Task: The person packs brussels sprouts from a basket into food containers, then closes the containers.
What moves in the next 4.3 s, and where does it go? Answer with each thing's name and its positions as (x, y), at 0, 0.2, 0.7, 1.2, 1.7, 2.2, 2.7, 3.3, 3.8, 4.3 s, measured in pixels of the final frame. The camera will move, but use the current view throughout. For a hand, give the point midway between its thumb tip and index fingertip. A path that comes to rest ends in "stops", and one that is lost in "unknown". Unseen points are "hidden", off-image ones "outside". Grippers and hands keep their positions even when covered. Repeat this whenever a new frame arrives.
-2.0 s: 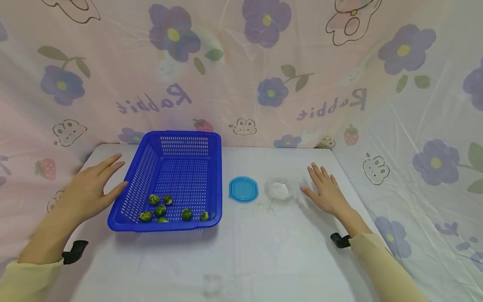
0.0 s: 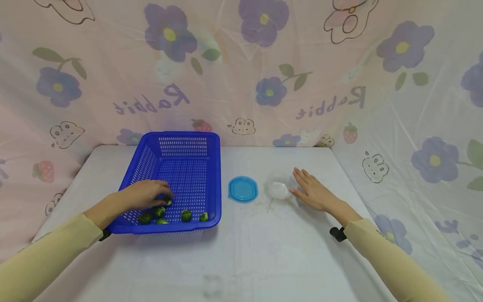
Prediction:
green brussels sprout: (168, 200) (168, 201) (168, 201) (168, 194) (164, 185) (176, 174) (208, 163) (250, 156) (278, 155) (284, 168)
left hand: (169, 203) (168, 204) (169, 203) (169, 198) (164, 191) (176, 179) (209, 166) (250, 158) (280, 157) (287, 170)

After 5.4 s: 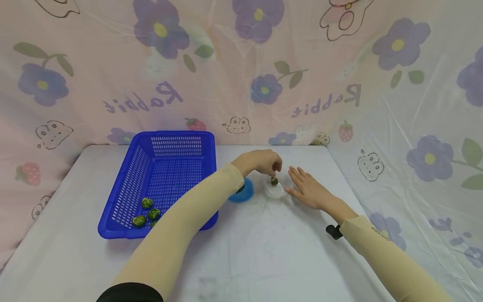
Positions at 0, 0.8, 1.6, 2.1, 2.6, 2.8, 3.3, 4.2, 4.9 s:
green brussels sprout: (182, 218) (182, 218) (182, 218) (182, 218) (182, 218) (182, 218) (183, 219) (185, 211) (188, 197)
left hand: (279, 176) (253, 149) (202, 160) (183, 191) (183, 213) (183, 216) (184, 220) (185, 215) (190, 201)

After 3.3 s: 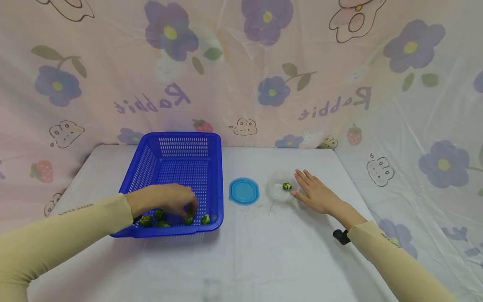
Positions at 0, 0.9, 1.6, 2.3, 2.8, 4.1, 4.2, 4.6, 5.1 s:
green brussels sprout: (189, 219) (191, 212) (194, 198) (219, 177) (241, 175) (287, 175) (287, 178) (284, 182) (277, 190)
left hand: (189, 220) (191, 215) (196, 201) (219, 180) (242, 176) (289, 176) (290, 178) (287, 184) (286, 185)

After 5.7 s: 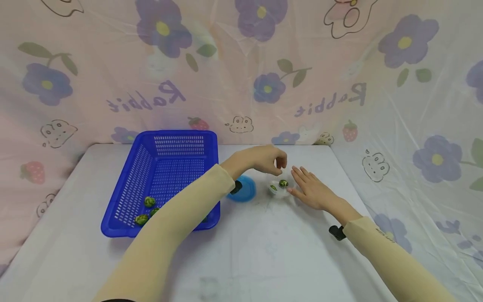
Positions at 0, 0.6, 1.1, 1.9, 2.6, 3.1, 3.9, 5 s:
pale green brussels sprout: (202, 217) (202, 217) (202, 217) (202, 217) (202, 217) (201, 217) (199, 215) (200, 185)
left hand: (284, 172) (246, 155) (218, 165) (202, 207) (203, 220) (203, 221) (200, 221) (201, 191)

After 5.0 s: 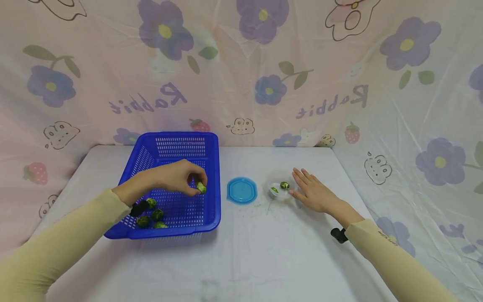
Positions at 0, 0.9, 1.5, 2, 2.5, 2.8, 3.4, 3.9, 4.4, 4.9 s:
pale green brussels sprout: (201, 187) (249, 168) (285, 170) (287, 172) (283, 178) (283, 181) (274, 185) stops
left hand: (202, 192) (251, 171) (288, 173) (291, 176) (286, 181) (287, 181) (293, 174) (283, 163) (249, 159) (206, 168)

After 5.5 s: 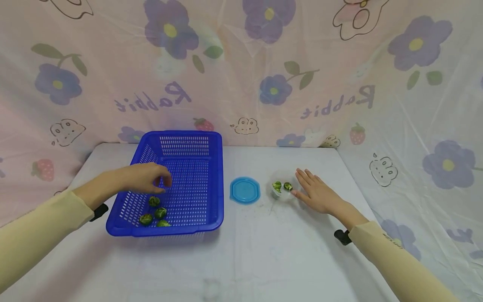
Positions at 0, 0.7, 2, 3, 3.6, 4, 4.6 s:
green brussels sprout: (155, 201) (155, 201) (160, 193) (198, 182) (232, 172) (260, 175) (289, 176)
left hand: (167, 192) (160, 203) (162, 200) (202, 188) (236, 177) (265, 180) (292, 180)

